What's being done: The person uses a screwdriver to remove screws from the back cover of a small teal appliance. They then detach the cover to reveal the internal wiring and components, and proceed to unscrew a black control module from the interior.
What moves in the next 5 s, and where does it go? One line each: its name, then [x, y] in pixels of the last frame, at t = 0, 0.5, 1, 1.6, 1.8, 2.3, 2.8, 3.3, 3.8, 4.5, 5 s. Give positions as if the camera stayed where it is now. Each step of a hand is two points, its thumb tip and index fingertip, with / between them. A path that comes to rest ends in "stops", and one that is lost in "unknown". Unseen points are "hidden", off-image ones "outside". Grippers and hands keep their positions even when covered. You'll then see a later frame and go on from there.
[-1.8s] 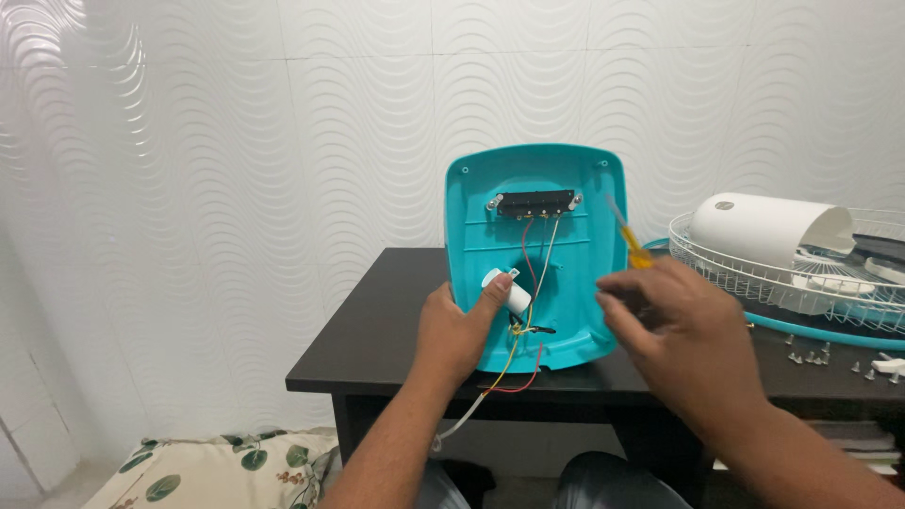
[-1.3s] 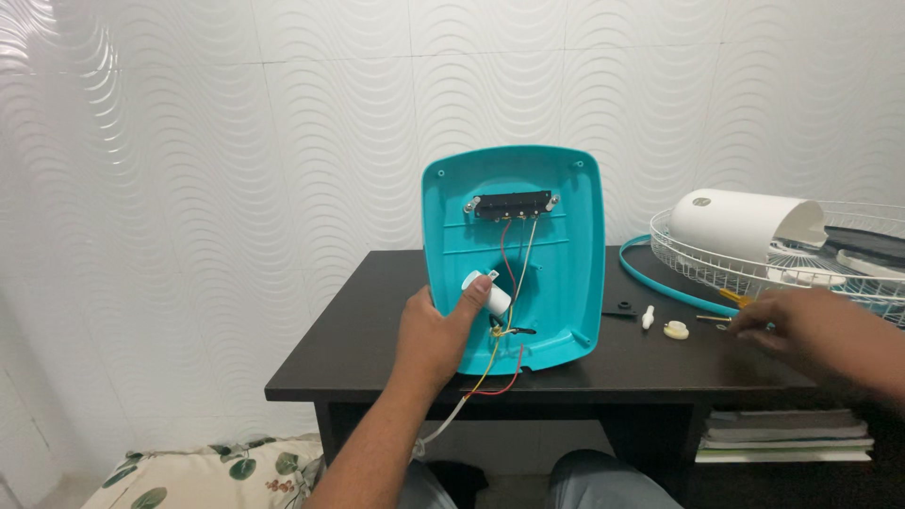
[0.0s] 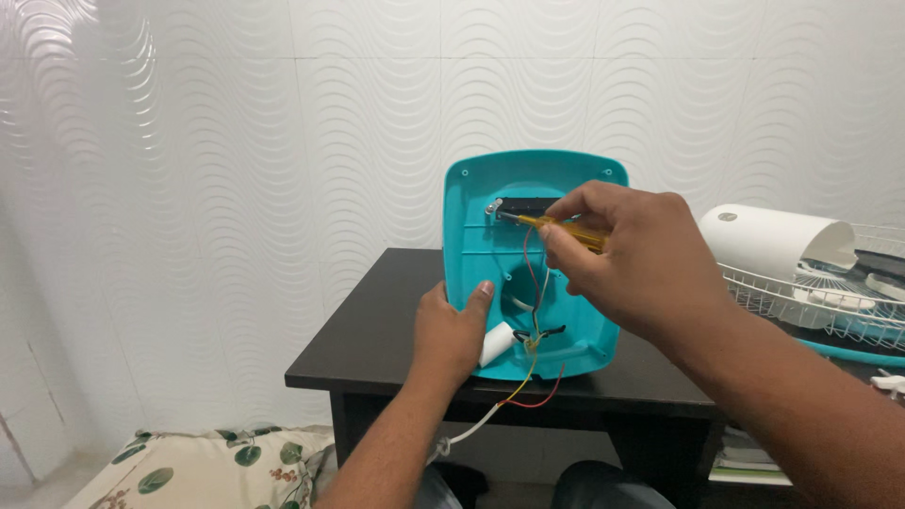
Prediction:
yellow-handled screwdriver: [546, 225] [537, 217] [537, 195] [516, 209] [509, 205] [519, 205] [518, 206] [516, 213] stops
left hand: [487, 283]/[482, 294] [487, 284]/[484, 296] [486, 283]/[480, 299] [490, 285]/[482, 301] [487, 287]/[482, 302] [489, 284]/[483, 300] [489, 285]/[483, 301] [490, 285]/[484, 302] [488, 287]/[483, 302] [490, 292]/[480, 299] [500, 236]/[480, 201]
right hand: [543, 231]/[551, 222] [535, 226]/[541, 211] [516, 204]/[546, 196] [504, 220]/[521, 202] [518, 212]/[553, 216] [506, 215]/[532, 200] [500, 213]/[528, 197] [496, 222]/[515, 204] [507, 222]/[517, 203] [496, 223]/[530, 207] [508, 232]/[517, 217]

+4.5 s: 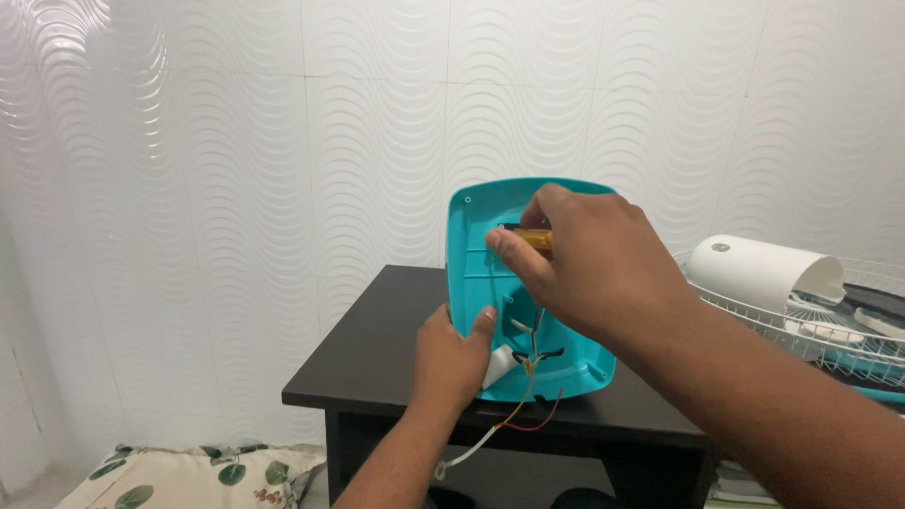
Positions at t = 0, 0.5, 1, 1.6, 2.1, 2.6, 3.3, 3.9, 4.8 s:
yellow-handled screwdriver: [529, 239] [529, 238] [542, 223] [550, 231] [537, 233] [539, 240] [549, 231] [613, 273] [615, 311]
left hand: [492, 312]/[482, 319] [505, 258]/[486, 223] [504, 240]/[496, 223] [503, 234]/[500, 223] [504, 237]/[502, 225] [503, 235]/[502, 222] [505, 238]/[504, 226] [494, 233]/[488, 239] [474, 267]/[477, 246]
right hand: [502, 246]/[535, 233] [514, 255]/[523, 241] [528, 234]/[537, 221] [536, 236]/[550, 234] [526, 247]/[531, 236] [529, 252]/[530, 244] [525, 242]/[532, 233] [588, 302]/[587, 267] [596, 320]/[597, 284]

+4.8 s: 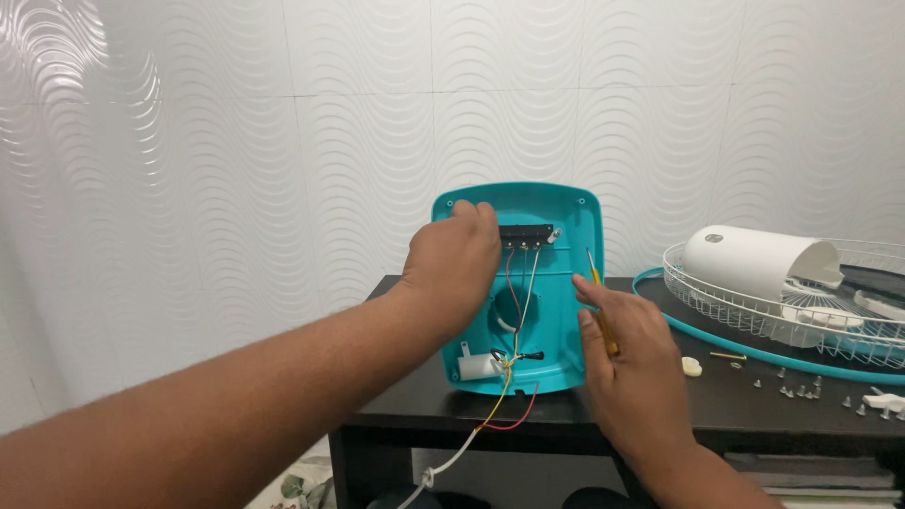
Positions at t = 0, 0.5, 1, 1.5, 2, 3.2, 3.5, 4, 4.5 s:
yellow-handled screwdriver: [600, 303] [565, 339] [560, 344] stops
left hand: [460, 266]/[462, 245] [459, 253]/[454, 243] [458, 241]/[456, 231] [452, 245]/[458, 241] [455, 244]/[461, 231] [471, 240]/[455, 249] [455, 239]/[451, 239] [449, 236]/[451, 239] [466, 242]/[465, 233]
right hand: [580, 313]/[580, 277] [557, 377]/[550, 342] [556, 384]/[547, 351] [556, 386]/[547, 354] stops

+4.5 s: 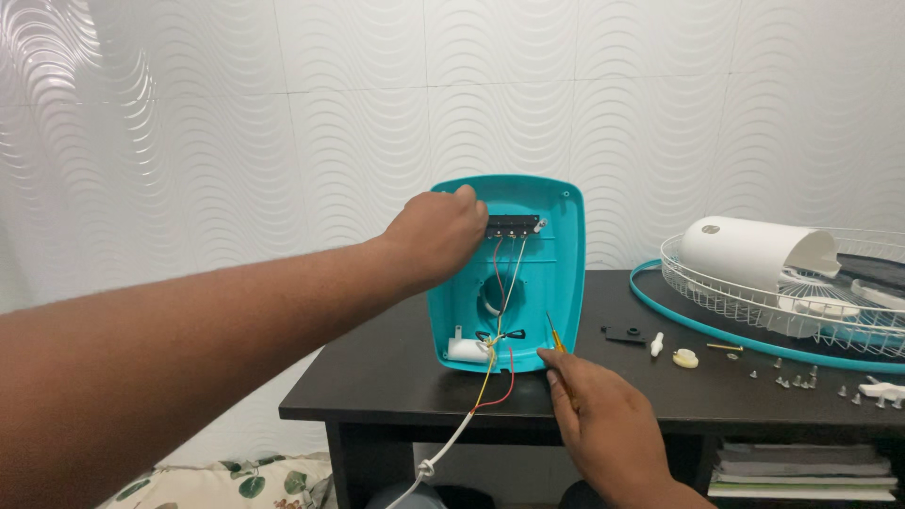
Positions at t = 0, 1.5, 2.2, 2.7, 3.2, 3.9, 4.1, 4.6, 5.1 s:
yellow-handled screwdriver: [557, 341] [559, 342] [556, 344] [555, 344] [557, 342] [595, 349] [582, 366] [594, 384] [612, 358]
small silver screw: hidden hidden hidden hidden hidden [567, 348] [573, 340] [606, 356] [702, 362]
left hand: [460, 238]/[458, 229] [457, 227]/[466, 228] [462, 230]/[460, 225] [447, 245]/[446, 237] [460, 231]/[448, 251] [555, 337]/[563, 341] [564, 331]/[578, 336] [600, 347]/[611, 360] [629, 362]/[625, 376]
right hand: [550, 379]/[541, 353] [551, 377]/[542, 351] [552, 377]/[543, 353] [551, 379]/[543, 351] [550, 379]/[544, 354] [586, 364]/[604, 339] [573, 371]/[586, 351] [608, 364]/[601, 339] [714, 378]/[720, 378]

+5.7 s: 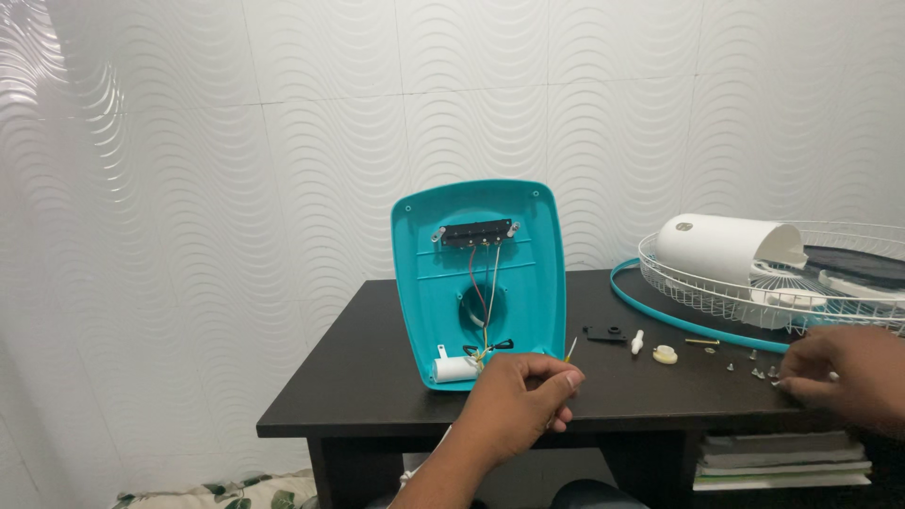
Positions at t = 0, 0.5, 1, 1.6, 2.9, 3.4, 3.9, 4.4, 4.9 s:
yellow-handled screwdriver: [567, 362] [565, 361] [565, 358] [561, 271] [558, 242] [558, 245] [559, 237] [545, 232] [554, 234]
left hand: [579, 375]/[582, 382] [577, 376]/[579, 380] [575, 374]/[578, 379] [590, 280]/[578, 279] [512, 244]/[511, 229] stops
right hand: [788, 392]/[797, 393] [797, 391]/[797, 381] [790, 364]/[792, 356] [570, 294]/[558, 319] [564, 232]/[567, 274] [557, 243]/[565, 262] [548, 232]/[560, 248] [542, 242]/[543, 230] [545, 242]/[551, 230]

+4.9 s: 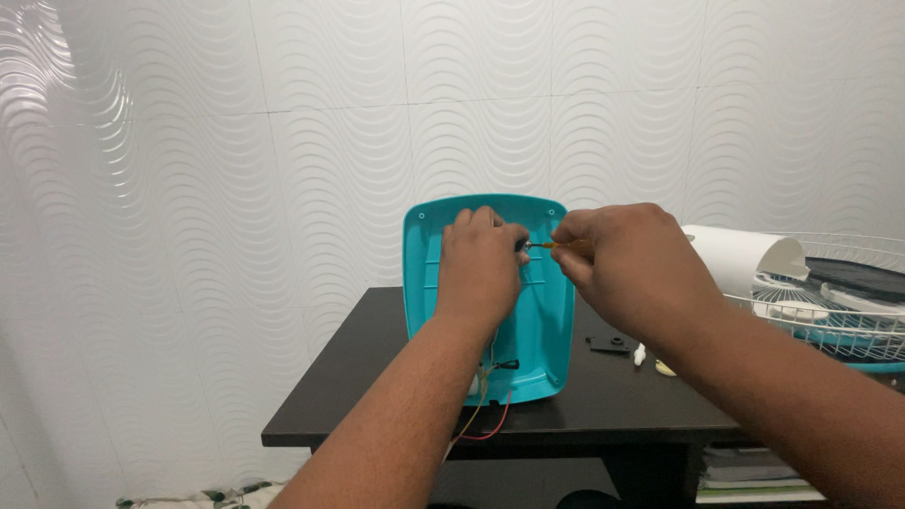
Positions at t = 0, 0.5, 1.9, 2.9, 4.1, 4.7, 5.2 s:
right hand: [553, 254]/[559, 242] [556, 252]/[567, 244] [554, 256]/[562, 244] [556, 252]/[583, 262] [556, 255]/[576, 256] [558, 254]/[574, 249] [553, 247]/[581, 250]

